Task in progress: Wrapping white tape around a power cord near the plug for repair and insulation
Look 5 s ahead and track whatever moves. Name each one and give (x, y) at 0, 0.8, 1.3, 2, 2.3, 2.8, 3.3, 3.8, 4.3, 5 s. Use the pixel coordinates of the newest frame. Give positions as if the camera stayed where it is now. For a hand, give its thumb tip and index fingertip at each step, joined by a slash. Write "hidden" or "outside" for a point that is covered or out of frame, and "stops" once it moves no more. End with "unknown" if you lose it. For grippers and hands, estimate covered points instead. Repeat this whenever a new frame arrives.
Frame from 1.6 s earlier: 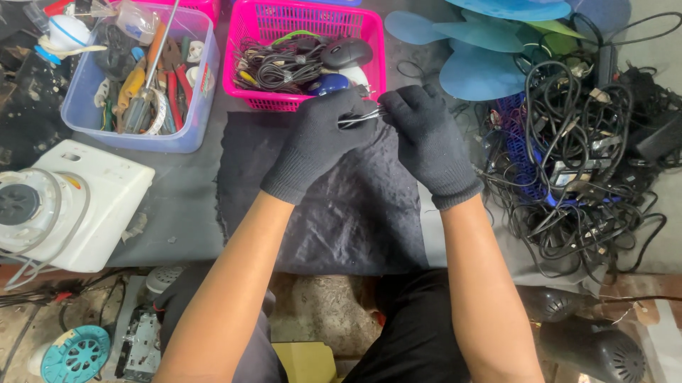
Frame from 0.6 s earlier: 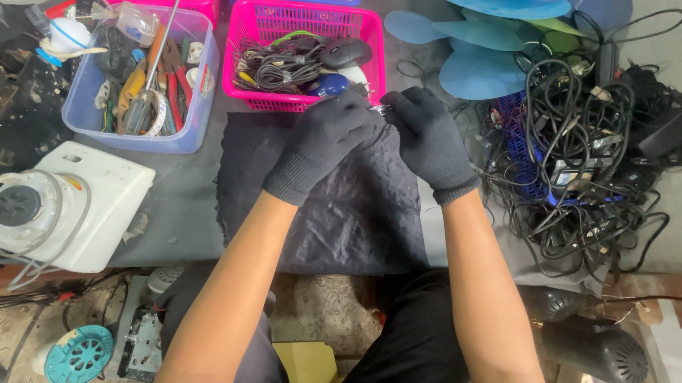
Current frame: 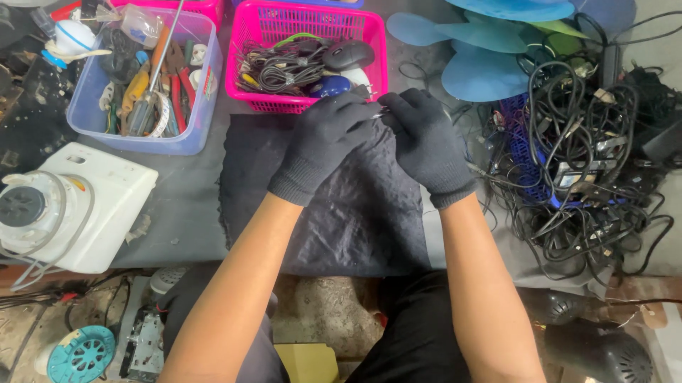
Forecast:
black power adapter with red switch and cord: (377, 114) (363, 114) (356, 88) (293, 56) (304, 21) (329, 24) (345, 40) (346, 56) (363, 50) (372, 45)
left hand: (377, 116)/(377, 111) (356, 130)/(362, 91) (346, 110)/(340, 92) (281, 56)/(287, 35) (278, 60)/(274, 45) (282, 48)/(293, 56) (284, 37)/(300, 47) (293, 44)/(302, 52) (318, 61)/(333, 66) (357, 102)/(356, 95)
right hand: (380, 116)/(376, 102) (376, 113)/(378, 78) (376, 81)/(378, 73) (295, 48)/(314, 59) outside/(346, 21) (371, 18)/(377, 30) (369, 75)/(383, 56) (365, 91)/(358, 93) (370, 75)/(356, 98) (368, 68)/(369, 82)

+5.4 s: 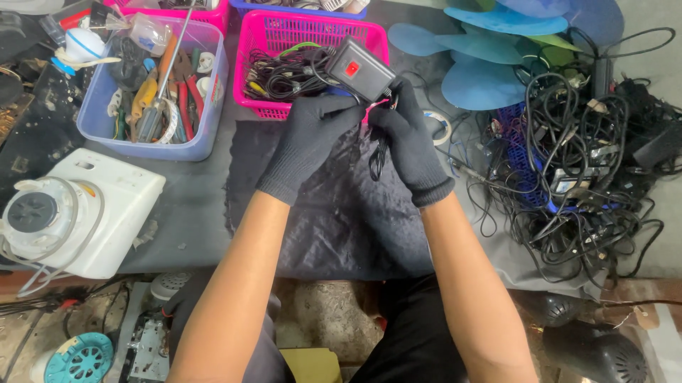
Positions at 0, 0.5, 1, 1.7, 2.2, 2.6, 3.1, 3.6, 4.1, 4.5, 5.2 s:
black power adapter with red switch and cord: (361, 70) (357, 69) (356, 68) (357, 69) (355, 64) (359, 65) (360, 61) (365, 64) (333, 47) (331, 43) (367, 107)
left hand: (362, 116)/(361, 110) (361, 100)/(341, 119) (360, 96)/(337, 118) (360, 99)/(337, 118) (356, 102)/(338, 120) (360, 105)/(356, 117) (359, 104)/(345, 120) (380, 122)/(373, 112) (363, 105)/(357, 102) (362, 99)/(355, 95) (347, 120)/(391, 78)
right hand: (369, 112)/(376, 80) (376, 102)/(387, 63) (363, 125)/(377, 64) (376, 111)/(385, 63) (370, 115)/(389, 67) (373, 107)/(389, 63) (368, 111)/(381, 58) (352, 109)/(371, 69) (347, 130)/(363, 140) (349, 114)/(358, 127) (376, 127)/(379, 147)

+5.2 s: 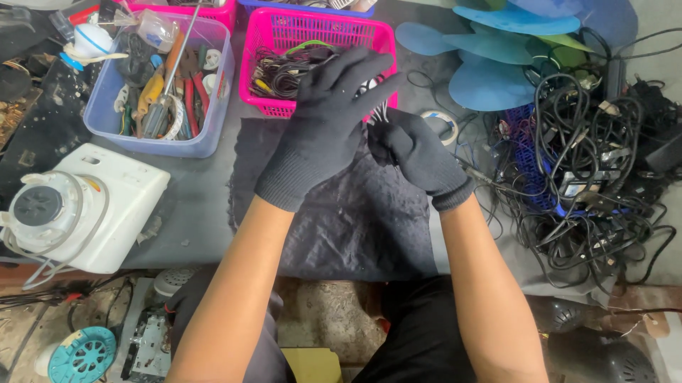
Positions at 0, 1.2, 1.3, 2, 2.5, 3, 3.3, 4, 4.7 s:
black power adapter with red switch and cord: (374, 106) (370, 123) (369, 123) (335, 178) (335, 178) (338, 178) (341, 181) (344, 190) (343, 191)
left hand: (354, 119)/(400, 77) (374, 127)/(380, 116) (373, 126)/(381, 112) (357, 117)/(371, 105) (358, 115)/(373, 105) (357, 114)/(373, 108) (374, 111)/(374, 92) (375, 132)/(373, 125) (387, 133)/(386, 120)
right hand: (383, 127)/(385, 147) (379, 134)/(384, 147) (380, 132)/(377, 137) (370, 121)/(371, 110) (376, 119)/(370, 114) (375, 122)/(381, 125) (372, 121)/(382, 128) (394, 102)/(392, 112) (389, 118)/(393, 117)

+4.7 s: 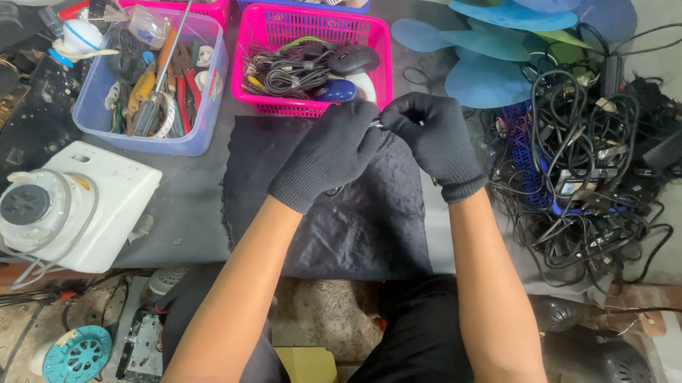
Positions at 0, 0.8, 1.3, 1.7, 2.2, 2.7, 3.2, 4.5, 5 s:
black power adapter with red switch and cord: (335, 188) (324, 183) (340, 184) (348, 185) (345, 184) (343, 182) (327, 172) (391, 103) (393, 110)
roll of white tape: (447, 124) (447, 124) (447, 124) (447, 124) (429, 124) (430, 123) (427, 95) (405, 111) (398, 113)
left hand: (379, 130)/(378, 116) (366, 119)/(359, 121) (381, 128)/(386, 104) (371, 136)/(364, 129) (373, 127)/(367, 121) (375, 126)/(364, 118) (342, 103)/(345, 102) (361, 120)/(354, 118) (369, 118)/(365, 87)
right hand: (381, 114)/(385, 113) (372, 125)/(375, 110) (387, 126)/(386, 117) (458, 93)/(456, 80) (435, 143)/(430, 129) (432, 144)/(428, 131) (443, 100)/(450, 91) (414, 86)/(422, 92) (400, 92)/(405, 93)

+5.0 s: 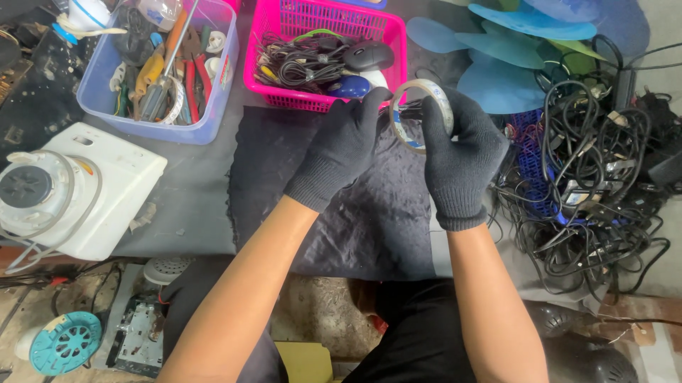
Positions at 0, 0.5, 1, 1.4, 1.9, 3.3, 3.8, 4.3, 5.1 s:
black power adapter with red switch and cord: (410, 111) (410, 109) (349, 174) (352, 175) (362, 169) (340, 190) (338, 193) (341, 194) (341, 187)
roll of white tape: (422, 115) (418, 118) (411, 120) (400, 130) (384, 127) (366, 96) (382, 99) (401, 87) (394, 81)
left hand: (384, 117)/(384, 85) (383, 121)/(380, 98) (368, 133)/(378, 110) (373, 125)/(380, 108) (367, 98)/(372, 91) (390, 124)/(391, 127) (390, 131)/(388, 125) (386, 136)/(382, 134) (372, 121)/(367, 105)
right hand: (428, 94)/(432, 95) (419, 97)/(429, 96) (417, 101)/(415, 107) (400, 106)/(401, 118) (375, 120)/(380, 144) (415, 97)/(400, 95) (379, 97)/(380, 108) (392, 92)/(397, 105) (377, 108)/(396, 113)

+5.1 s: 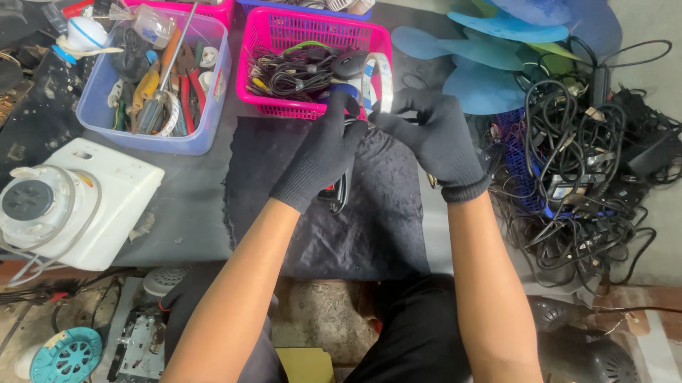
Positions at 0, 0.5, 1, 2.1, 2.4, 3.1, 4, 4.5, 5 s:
black power adapter with red switch and cord: (335, 188) (336, 177) (337, 179) (339, 172) (331, 174) (339, 183) (334, 183) stops
roll of white tape: (376, 85) (365, 129) (362, 128) (374, 134) (376, 137) (380, 144) (368, 154) (377, 150) (382, 144)
left hand: (361, 125)/(356, 110) (346, 104)/(352, 94) (357, 105)/(368, 98) (364, 116)/(368, 103) (367, 119)/(368, 112) (372, 130)/(376, 116) (365, 126)/(363, 115) (371, 133)/(372, 122) (376, 133)/(378, 111)
right hand: (364, 111)/(383, 116) (337, 158)/(361, 153) (361, 122)/(352, 146) (371, 108)/(382, 103) (363, 124)/(375, 111) (374, 123)/(383, 110) (366, 123)/(372, 120) (379, 125)/(386, 116) (385, 117)/(399, 103)

